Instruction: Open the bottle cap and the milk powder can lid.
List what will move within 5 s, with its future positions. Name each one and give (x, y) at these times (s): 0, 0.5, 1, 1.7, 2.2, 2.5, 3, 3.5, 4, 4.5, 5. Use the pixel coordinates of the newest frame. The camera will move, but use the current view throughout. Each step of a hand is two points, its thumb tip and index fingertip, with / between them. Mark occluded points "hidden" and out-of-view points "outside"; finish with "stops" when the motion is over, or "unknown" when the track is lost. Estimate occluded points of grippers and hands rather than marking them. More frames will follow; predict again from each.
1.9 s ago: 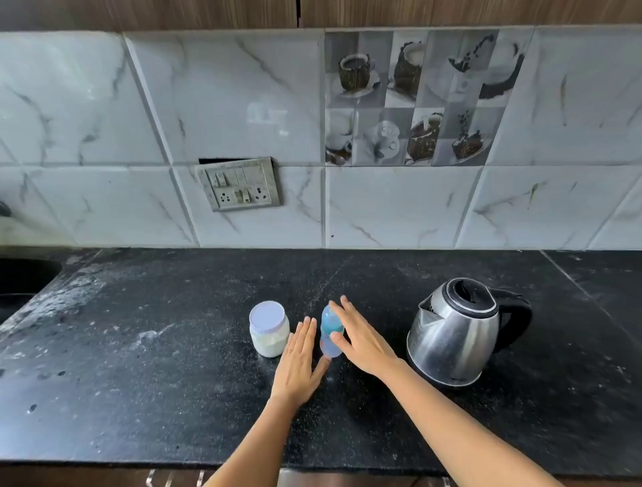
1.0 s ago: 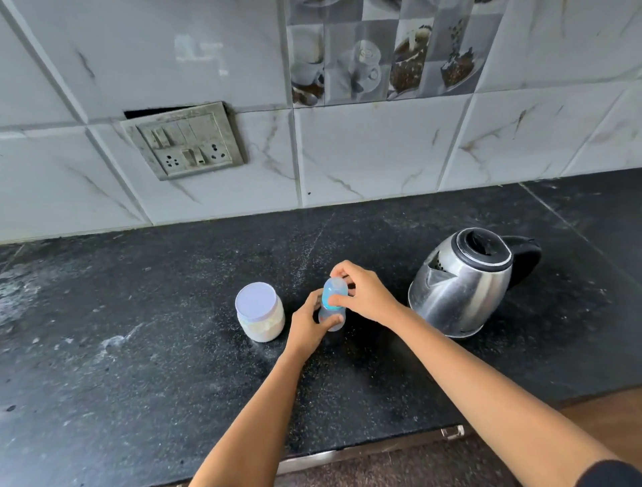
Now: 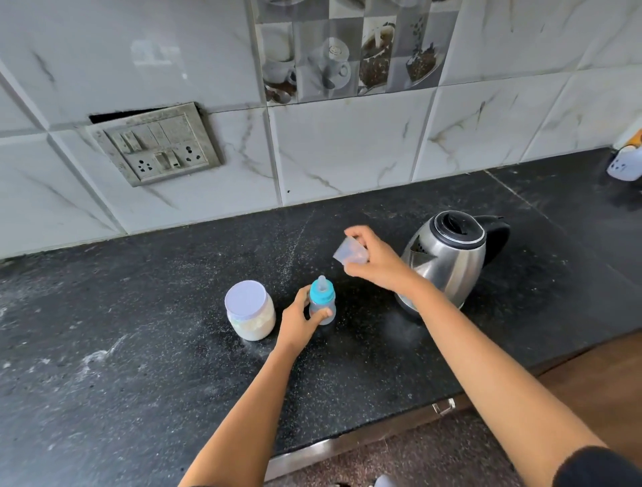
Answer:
clear bottle cap: (350, 252) (374, 318) (371, 323) stops
teal bottle ring with nipple: (322, 291) (322, 291) (322, 291) (318, 294) (319, 293) (319, 292) (318, 291) (323, 276) (380, 289) (374, 316) (370, 315)
left hand: (331, 309)/(316, 284) (329, 311)/(315, 285) (326, 313)/(311, 288) (328, 315)/(317, 290) (328, 316)/(317, 292) (328, 316)/(317, 291) (329, 316)/(317, 292) (327, 317)/(317, 293) (330, 324)/(300, 299) (336, 340)/(301, 317) (310, 345)/(272, 334)
right hand: (346, 269)/(343, 237) (365, 336)/(369, 308) (329, 305)/(339, 273) (312, 310)/(311, 285) (319, 317)/(314, 284) (324, 312)/(306, 278) (326, 306)/(307, 278) (323, 296)/(318, 265) (378, 305)/(377, 278) (371, 331)/(367, 301) (353, 307)/(353, 282)

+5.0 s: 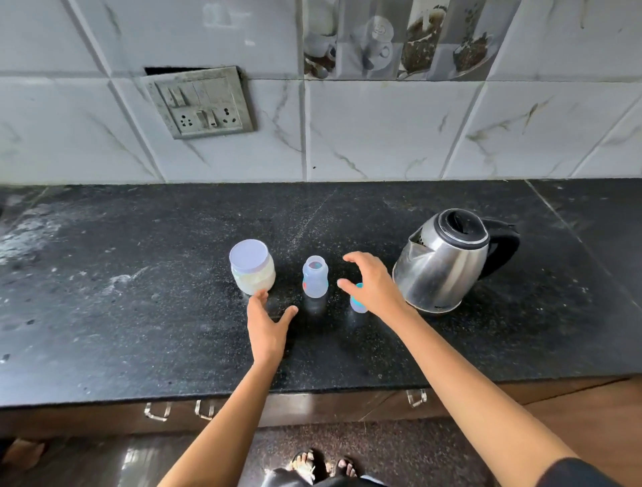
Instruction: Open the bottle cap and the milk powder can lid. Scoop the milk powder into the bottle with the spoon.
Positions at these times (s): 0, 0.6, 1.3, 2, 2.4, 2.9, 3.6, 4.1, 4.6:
lavender jar lid: (249, 255) (245, 255) (250, 260) (244, 255) (265, 223) (301, 245) stops
left hand: (295, 308)/(264, 291) (267, 285)/(238, 253) (262, 287)/(246, 251) (264, 290)/(247, 253) (265, 290)/(249, 252) (259, 293)/(239, 264) stops
right hand: (341, 282)/(346, 259) (232, 269)/(251, 234) (247, 277)/(234, 250) (239, 273)/(238, 243) (265, 243)/(256, 210) (302, 262)/(307, 238) (255, 255)/(259, 248) (256, 245)/(256, 249) (256, 249)/(258, 257)

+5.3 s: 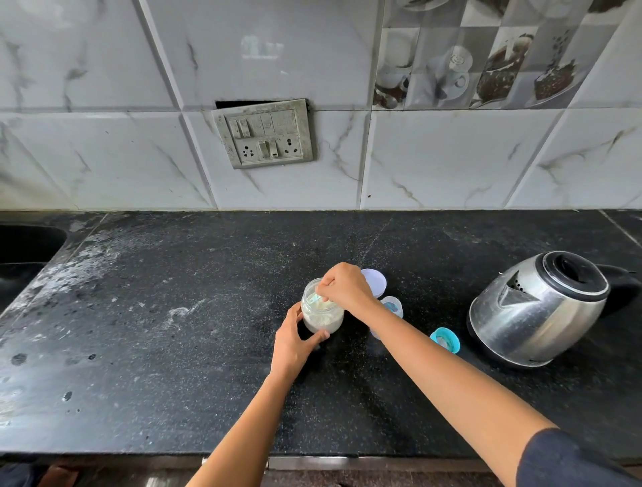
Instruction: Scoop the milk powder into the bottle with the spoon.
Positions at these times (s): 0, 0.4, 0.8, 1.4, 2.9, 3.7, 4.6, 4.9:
small mint-green measuring spoon: (317, 298) (324, 296) (321, 302) (322, 297) (328, 294) (376, 283) (408, 302) (411, 305)
left hand: (328, 335)/(306, 304) (327, 335)/(307, 304) (331, 332)/(306, 305) (330, 332)/(307, 304) (332, 333)/(305, 309) (347, 339)/(305, 316) (406, 329)/(389, 301) (407, 330)/(394, 302)
right hand: (325, 290)/(327, 299) (334, 286)/(334, 288) (334, 288)/(337, 295) (329, 288)/(329, 296) (345, 279)/(347, 287) (398, 277)/(395, 277) (428, 294)/(424, 298) (428, 294)/(426, 299)

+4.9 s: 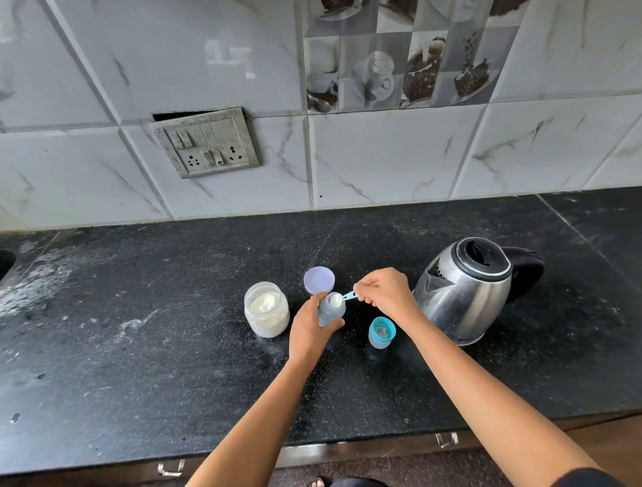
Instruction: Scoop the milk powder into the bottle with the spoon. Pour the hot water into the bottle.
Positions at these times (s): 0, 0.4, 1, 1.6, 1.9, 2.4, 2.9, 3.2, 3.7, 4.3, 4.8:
small mint-green measuring spoon: (342, 298) (340, 302) (339, 305) (332, 283) (293, 277) (265, 300) stops
steel electric kettle: (467, 290) (467, 290) (467, 290) (467, 290) (467, 290) (467, 290) (467, 290) (467, 290) (467, 290) (461, 297) (446, 291)
left hand: (344, 322)/(331, 296) (348, 325)/(332, 295) (346, 328)/(331, 299) (338, 327)/(311, 302) (278, 323)/(250, 324) (269, 320)/(243, 300) (290, 321)/(251, 302) (335, 329)/(298, 297) (346, 322)/(324, 302) (352, 318)/(332, 299) (357, 321)/(341, 298)
right hand: (359, 286)/(358, 291) (347, 290)/(344, 292) (346, 301)/(344, 301) (353, 274)/(350, 273) (313, 266)/(310, 267) (263, 294)/(261, 295) (310, 238)/(309, 246) (383, 243)/(379, 245) (500, 237)/(501, 232) (516, 257)/(508, 270) (470, 242)/(495, 266)

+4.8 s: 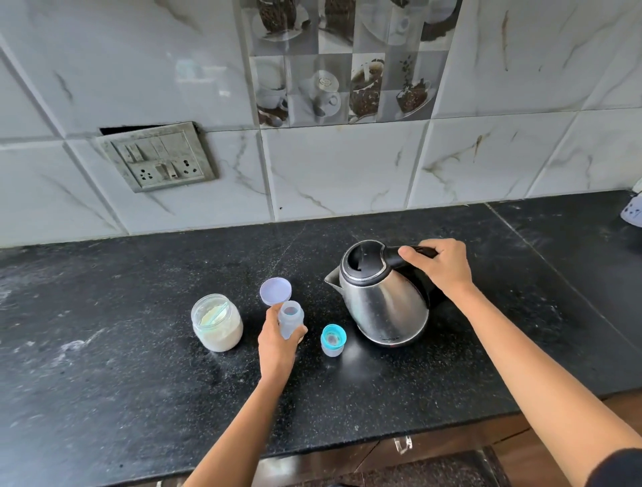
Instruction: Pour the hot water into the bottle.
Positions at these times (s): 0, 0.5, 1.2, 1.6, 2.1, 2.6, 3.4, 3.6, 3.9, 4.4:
steel electric kettle: (385, 294) (365, 294) (356, 280) (357, 278) (358, 275) (361, 273) (361, 271) (361, 271) (360, 272) (358, 281)
right hand: (401, 246)/(429, 269) (351, 251)/(385, 257) (322, 249)/(359, 241) (320, 247)/(356, 237) (320, 244)/(362, 234) (319, 242)/(360, 231) (315, 241)/(358, 224) (316, 240)/(358, 223) (315, 242)/(358, 225) (322, 246)/(356, 239)

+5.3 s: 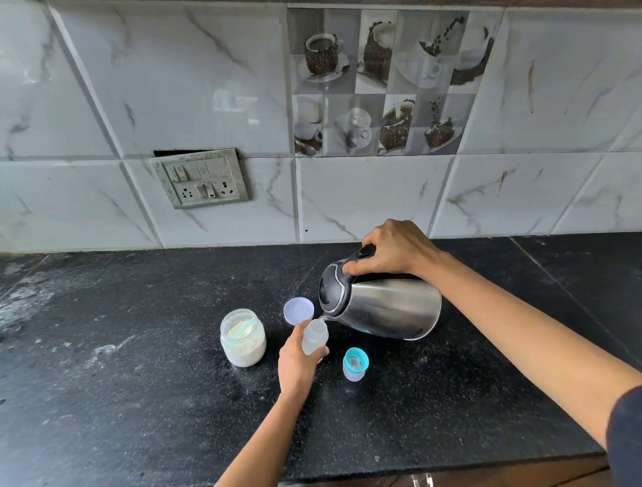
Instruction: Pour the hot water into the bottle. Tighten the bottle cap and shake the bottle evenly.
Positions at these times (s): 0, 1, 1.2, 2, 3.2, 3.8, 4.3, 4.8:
translucent baby bottle: (315, 336) (312, 342) (313, 343) (309, 346) (307, 345) (305, 347) (303, 352) (304, 353)
teal bottle ring with nipple: (355, 359) (355, 359) (355, 359) (355, 359) (358, 327) (308, 322) (306, 333) (307, 333)
steel electric kettle: (381, 299) (410, 317) (415, 318) (427, 314) stops
left hand: (327, 352)/(317, 323) (324, 353)/(308, 327) (325, 353)/(307, 328) (320, 357)/(304, 329) (316, 358)/(305, 330) stops
right hand: (342, 267)/(376, 258) (437, 267)/(457, 294) (459, 273)/(461, 300) (388, 339)/(394, 321) (348, 337)/(357, 319) (305, 331)/(310, 314) (305, 346)/(304, 323) (309, 343)/(303, 321)

